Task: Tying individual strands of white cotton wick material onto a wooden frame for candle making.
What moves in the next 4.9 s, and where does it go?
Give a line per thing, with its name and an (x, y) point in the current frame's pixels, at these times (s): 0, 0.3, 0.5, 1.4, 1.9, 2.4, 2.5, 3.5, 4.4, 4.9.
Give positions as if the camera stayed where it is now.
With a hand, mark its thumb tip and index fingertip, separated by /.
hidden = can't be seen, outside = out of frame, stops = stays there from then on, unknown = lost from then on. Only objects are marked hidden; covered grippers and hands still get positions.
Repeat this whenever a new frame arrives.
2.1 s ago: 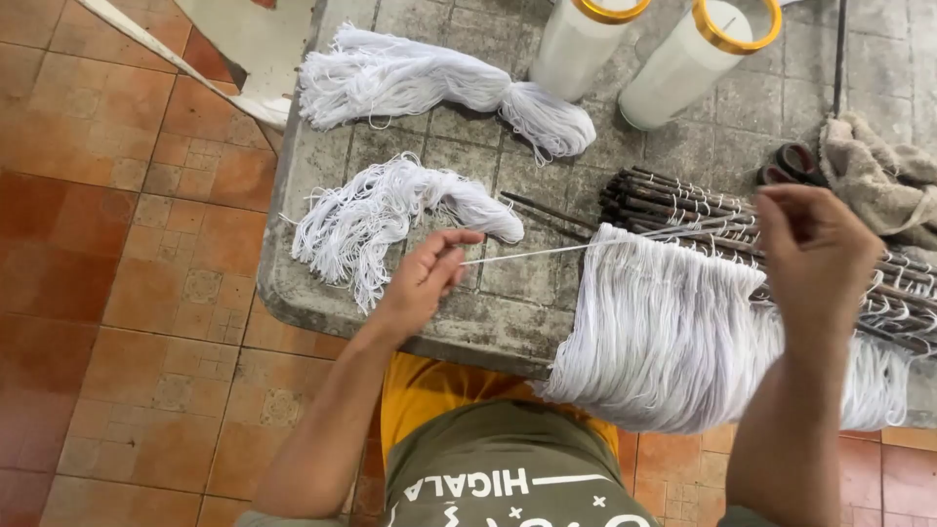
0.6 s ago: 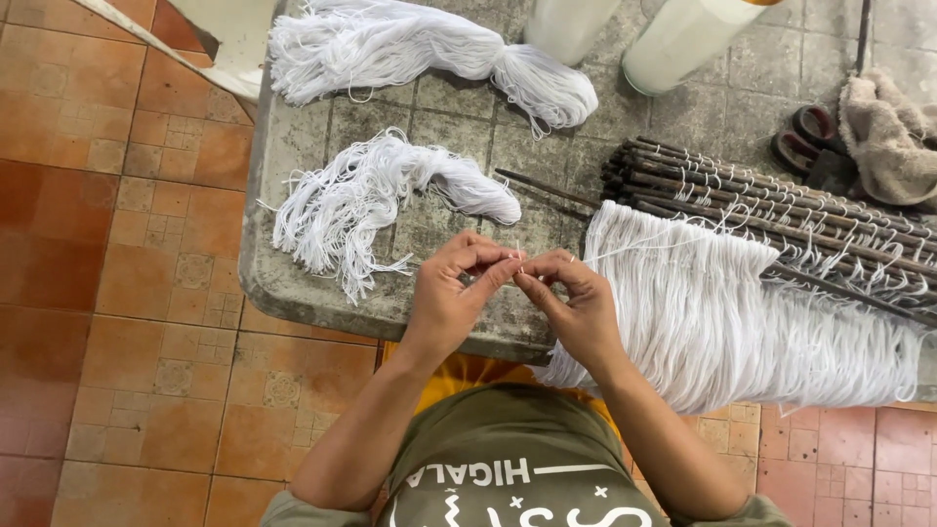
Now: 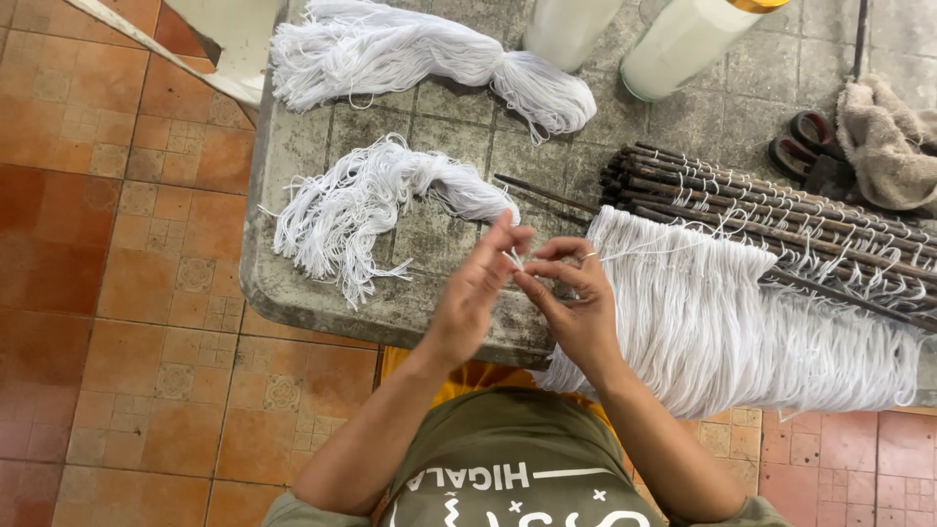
white cotton wick strand: (564, 261) (599, 248) (560, 245) (478, 237) (539, 258) (541, 263) (537, 262) (551, 264) (590, 258) (591, 245)
left hand: (509, 262)/(517, 221) (445, 253)/(461, 258) (409, 234)/(411, 231) (379, 163)/(365, 153) (540, 234)/(535, 225) (543, 244)/(542, 236) (554, 257)/(550, 248) (581, 264)/(568, 235) (586, 253)/(579, 253) (588, 256)/(591, 252)
right hand: (517, 275)/(522, 268) (810, 210)/(803, 215) (719, 238)/(718, 246) (562, 301)/(567, 296) (624, 342)/(592, 312) (902, 471)/(766, 442) (560, 281)/(577, 228) (572, 265)/(578, 256) (589, 267)/(592, 264) (601, 241)/(589, 250)

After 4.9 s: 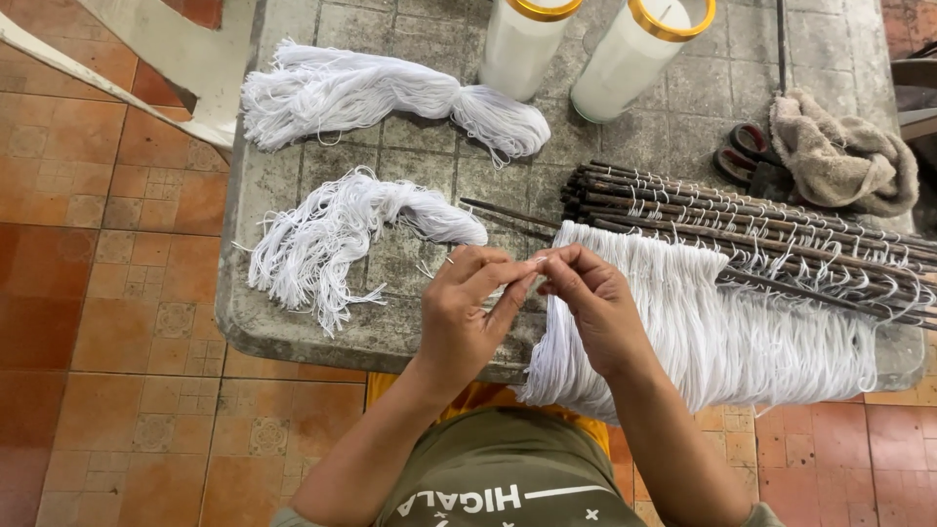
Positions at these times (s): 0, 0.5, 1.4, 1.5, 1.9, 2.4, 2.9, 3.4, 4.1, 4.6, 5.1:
white cotton wick strand: (539, 263) (514, 286) (514, 290) (512, 299) (507, 293) (503, 289) (500, 288) (504, 285) (502, 289) (493, 287) (508, 285)
left hand: (534, 274)/(535, 271) (504, 264)/(504, 268) (509, 274)/(509, 279) (511, 275)/(507, 280) (502, 276)/(497, 263) (494, 270)/(488, 274) (493, 266)/(490, 274) (486, 268)/(486, 273) (478, 273)/(483, 276) (457, 284)/(461, 292) (478, 282)/(485, 288)
right hand: (550, 260)/(541, 269) (535, 263)/(534, 280) (521, 283)/(516, 278) (521, 277)/(517, 283) (521, 279)/(520, 283) (514, 287)/(512, 285) (511, 283)/(506, 284) (519, 294)/(511, 288) (521, 291)/(517, 287) (531, 282)/(526, 276) (530, 278)/(525, 274)

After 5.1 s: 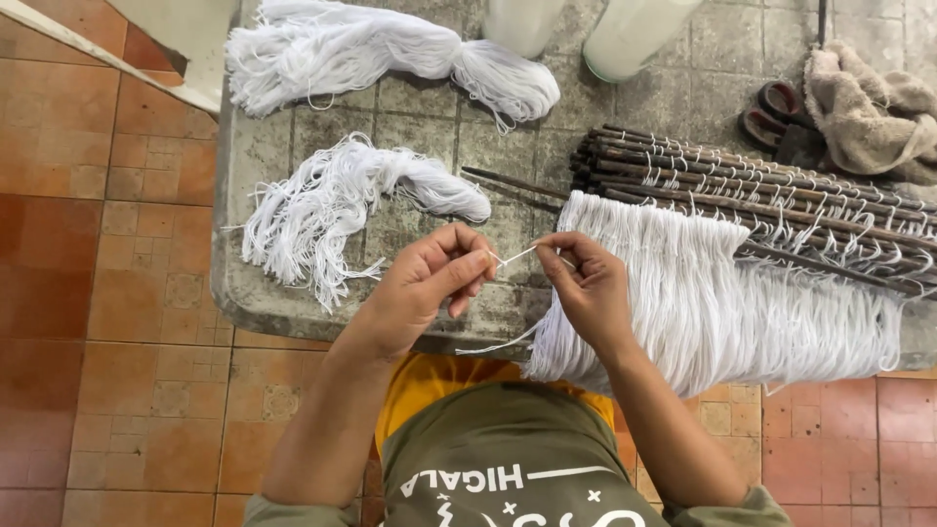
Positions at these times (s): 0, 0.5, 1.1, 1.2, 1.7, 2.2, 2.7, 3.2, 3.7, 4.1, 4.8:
white cotton wick strand: (515, 259) (502, 293) (505, 281) (507, 274) (528, 261) (516, 284) (503, 280) (515, 285) (739, 503) (617, 167) (510, 228)
white cotton wick strand: hidden hidden hidden hidden hidden hidden hidden hidden (519, 360) (539, 226) (452, 253)
left hand: (483, 256)/(491, 263) (505, 242)/(502, 228) (502, 228)/(496, 214) (491, 215)/(478, 201) (520, 281)/(506, 277) (430, 228)/(439, 183) (429, 215)/(438, 200) (435, 217)/(441, 202) (424, 200)/(433, 179) (524, 240)/(554, 209) (407, 261)/(400, 257)
right hand: (539, 252)/(534, 248) (501, 263)/(505, 248) (499, 257)/(506, 274) (523, 240)/(519, 281) (581, 214)/(514, 185) (493, 231)/(495, 205) (483, 207)/(474, 201) (455, 204)/(462, 196) (619, 384)/(603, 385) (554, 200)/(563, 178) (466, 272)/(471, 255)

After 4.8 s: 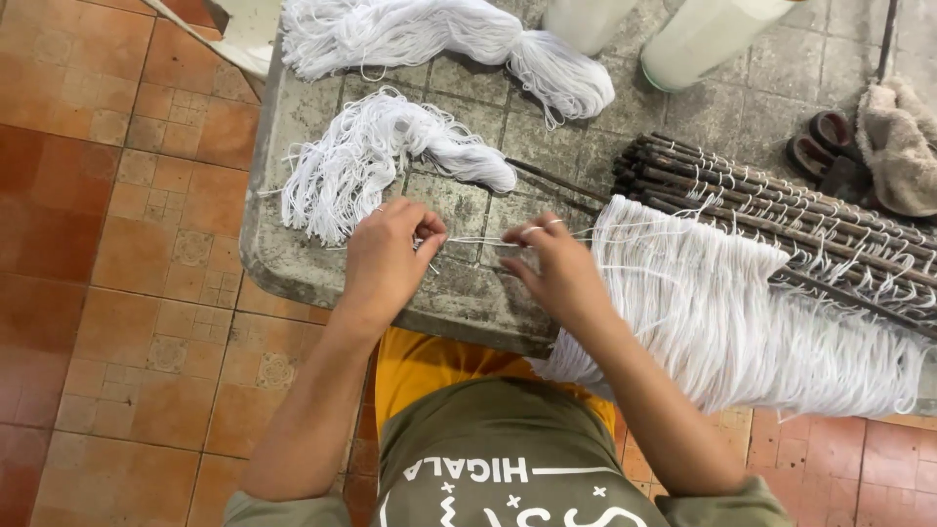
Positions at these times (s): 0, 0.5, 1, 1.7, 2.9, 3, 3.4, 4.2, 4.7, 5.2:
white cotton wick strand: (552, 224) (555, 220) (516, 218) (516, 218) (564, 239) (565, 239) (568, 239) (911, 185) (672, 232) (555, 212)
white cotton wick strand: (490, 242) (504, 240) (481, 244) (478, 242) (529, 234) (530, 234) (536, 235) (618, 201) (504, 207) (513, 222)
left hand: (444, 244)/(438, 239) (447, 253)/(444, 249) (463, 242)/(451, 244) (460, 245)/(446, 244) (536, 254)/(529, 252) (536, 259)/(531, 254) (535, 262)/(528, 263) (421, 226)/(423, 192) (328, 159)/(326, 144) (508, 216)/(511, 199)
right hand: (502, 262)/(509, 246) (525, 257)/(535, 239) (488, 245)/(502, 238) (489, 246)/(502, 241) (528, 243)/(521, 234) (529, 245)/(521, 238) (534, 239)/(523, 234) (898, 164)/(884, 160) (631, 251)/(632, 237) (500, 234)/(498, 223)

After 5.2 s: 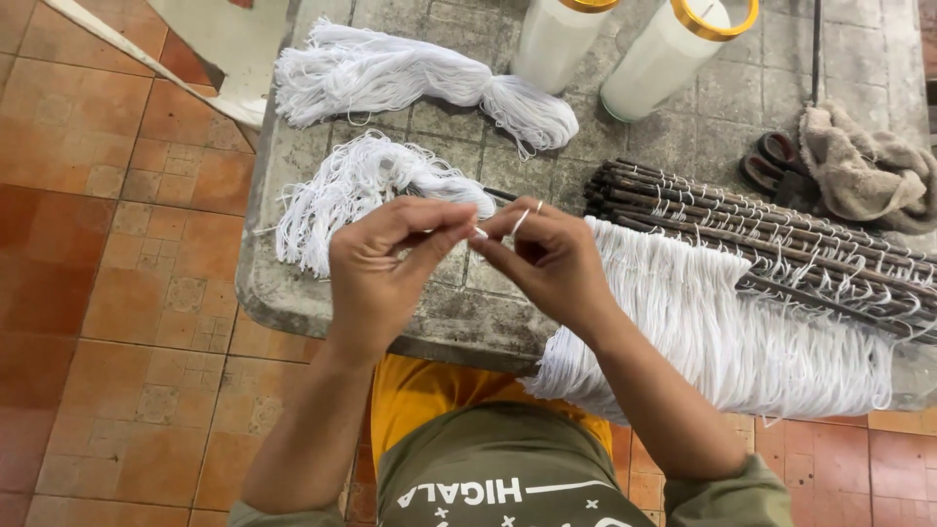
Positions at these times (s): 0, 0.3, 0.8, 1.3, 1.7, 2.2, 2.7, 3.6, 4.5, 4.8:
white cotton wick strand: (518, 224) (536, 215) (577, 231) (598, 232) (583, 237) (575, 231) (570, 241) (522, 315) (531, 302) (536, 302)
white cotton wick strand: (480, 234) (484, 260) (480, 254) (546, 238) (544, 235) (542, 245) (529, 254) (532, 250) (530, 248) (526, 259)
left hand: (474, 228)/(475, 213) (490, 283)/(492, 268) (522, 246)/(518, 233) (537, 246)/(533, 245) (539, 240)/(539, 235) (528, 246)/(535, 248) (540, 258)/(526, 276) (525, 240)/(523, 255) (522, 252)/(525, 266) (533, 261)/(531, 262)
right hand: (472, 247)/(468, 237) (471, 250)/(477, 246) (512, 253)/(516, 237) (537, 247)/(545, 239) (549, 245)/(544, 245) (556, 241)/(546, 246) (543, 247)/(537, 255) (545, 247)/(534, 264) (537, 238)/(532, 232) (527, 263)/(513, 256)

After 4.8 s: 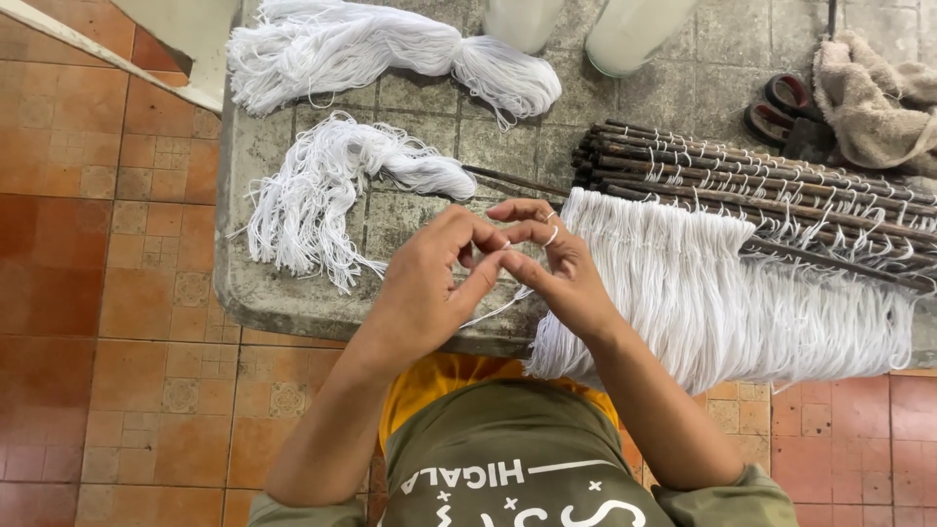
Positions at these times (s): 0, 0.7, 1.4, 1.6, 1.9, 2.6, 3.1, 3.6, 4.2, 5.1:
white cotton wick strand: (515, 297) (543, 243) (543, 255) (537, 253) (523, 273) (522, 305) (514, 292) (568, 264) (549, 265) (516, 261)
white cotton wick strand: (501, 252) (518, 243) (534, 270) (525, 271) (517, 256) (498, 240) (494, 245) (511, 247) (510, 248) (488, 262)
left hand: (506, 256)/(505, 256) (556, 281)/(528, 240) (501, 267)/(517, 241) (498, 243)/(498, 228) (525, 256)/(520, 261) (498, 246)/(495, 246) (479, 248)/(482, 248) (501, 272)/(502, 248) (495, 254)/(497, 258) (517, 268)/(495, 241)
right hand: (502, 257)/(489, 247) (575, 215)/(508, 174) (601, 200)/(550, 158) (581, 215)/(534, 159) (564, 224)/(513, 178) (504, 256)/(500, 243) (500, 253)/(506, 250) (509, 267)/(515, 275) (502, 271)/(501, 269) (523, 233)/(484, 258)

